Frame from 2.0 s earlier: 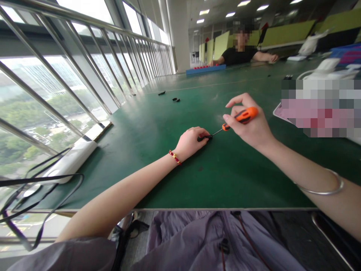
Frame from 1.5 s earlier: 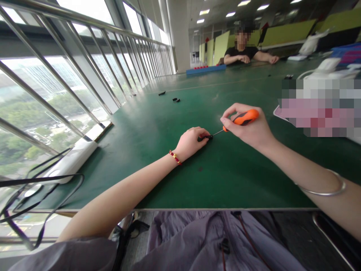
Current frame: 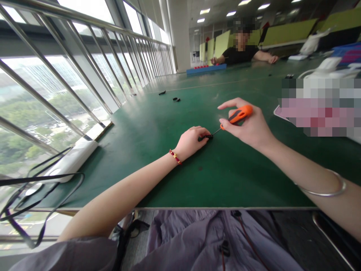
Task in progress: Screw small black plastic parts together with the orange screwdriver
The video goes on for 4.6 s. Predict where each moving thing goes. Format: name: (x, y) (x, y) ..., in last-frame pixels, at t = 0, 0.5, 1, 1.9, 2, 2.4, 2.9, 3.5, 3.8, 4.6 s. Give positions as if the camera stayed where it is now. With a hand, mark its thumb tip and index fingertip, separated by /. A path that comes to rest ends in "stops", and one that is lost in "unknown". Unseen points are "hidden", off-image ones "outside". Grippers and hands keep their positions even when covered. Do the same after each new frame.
orange and black screwdriver: (233, 120) (230, 116) (225, 115) (237, 123) (232, 118) (235, 120) (231, 117) (236, 121) (231, 115) (230, 115)
right hand: (220, 122)/(220, 113) (222, 122)/(222, 106) (222, 123)/(225, 98) (219, 123)/(221, 114) (221, 123)/(221, 106) (221, 119)/(223, 114) (222, 121)/(222, 109) (221, 121)/(224, 108) (221, 121)/(226, 99) (222, 121)/(225, 102)

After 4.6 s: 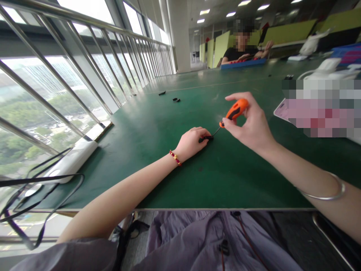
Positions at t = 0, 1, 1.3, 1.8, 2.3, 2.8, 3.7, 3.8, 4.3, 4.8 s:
orange and black screwdriver: (230, 116) (238, 122) (233, 119) (235, 124) (230, 124) (228, 124) (226, 119) (228, 124) (230, 124) (228, 122)
small black plastic assembly: (206, 139) (206, 138) (207, 138) (205, 137) (200, 135) stops
left hand: (206, 141)/(211, 139) (206, 141)/(211, 139) (206, 141)/(211, 140) (203, 140)/(208, 138) (198, 137)/(204, 135) (198, 137)/(202, 135) (198, 137)/(203, 135) (198, 137)/(203, 135) (199, 137)/(204, 135) (201, 136)/(204, 134)
right hand: (222, 122)/(225, 102) (220, 122)/(222, 114) (221, 123)/(224, 103) (220, 124)/(221, 115) (218, 125)/(219, 119) (218, 124)/(219, 121) (222, 123)/(221, 110) (221, 124)/(220, 112) (219, 123)/(220, 119) (221, 122)/(221, 118)

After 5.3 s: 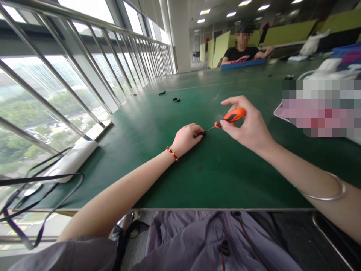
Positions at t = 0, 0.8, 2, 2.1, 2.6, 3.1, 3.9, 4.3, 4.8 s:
right hand: (221, 123)/(221, 109) (227, 117)/(226, 122) (225, 120)/(226, 127) (224, 121)/(225, 124) (223, 120)/(223, 117) (224, 123)/(222, 109) (226, 116)/(227, 107) (224, 118)/(227, 104) (222, 117)/(225, 115)

